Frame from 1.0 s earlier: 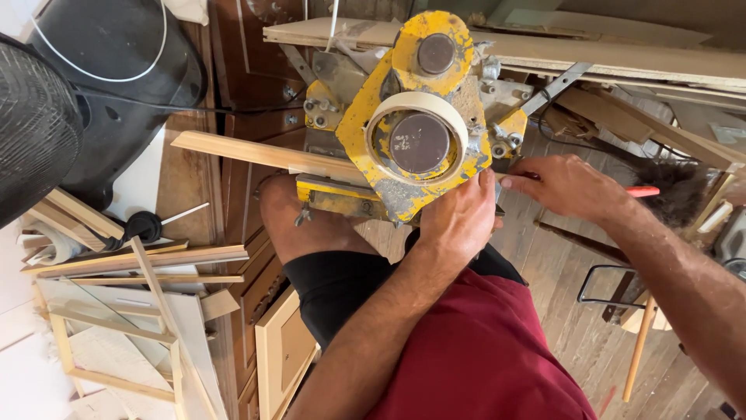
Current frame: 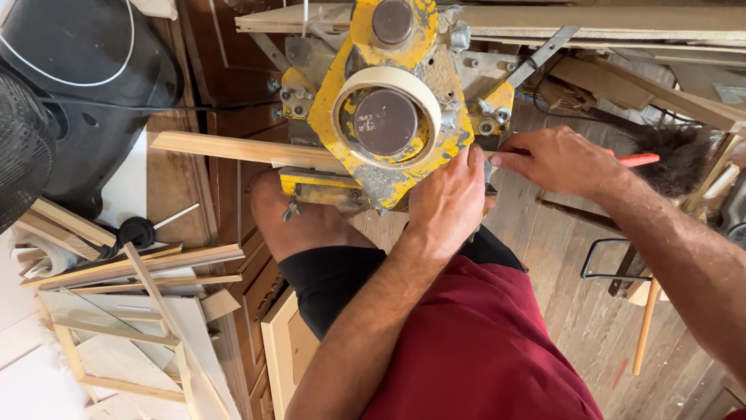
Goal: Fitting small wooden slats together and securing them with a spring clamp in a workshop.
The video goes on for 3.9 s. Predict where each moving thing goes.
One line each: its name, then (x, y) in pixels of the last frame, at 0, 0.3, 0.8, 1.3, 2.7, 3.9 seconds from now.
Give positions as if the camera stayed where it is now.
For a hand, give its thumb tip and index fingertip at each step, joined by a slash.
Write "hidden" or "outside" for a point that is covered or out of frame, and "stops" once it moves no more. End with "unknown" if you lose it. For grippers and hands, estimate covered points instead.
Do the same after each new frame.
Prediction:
wooden slats with orange spring clamp: (629, 160) (626, 161) (629, 159) (628, 159) (627, 157) (575, 319)
left hand: (494, 197)/(474, 149) (491, 203)/(471, 152) (491, 206)/(471, 145) (491, 204)/(471, 150) (496, 201)/(474, 149) (501, 190)/(510, 183)
right hand: (491, 157)/(499, 159) (487, 160)/(504, 160) (489, 160)/(502, 157) (488, 160)/(507, 147) (490, 155)/(504, 151) (613, 313)/(557, 295)

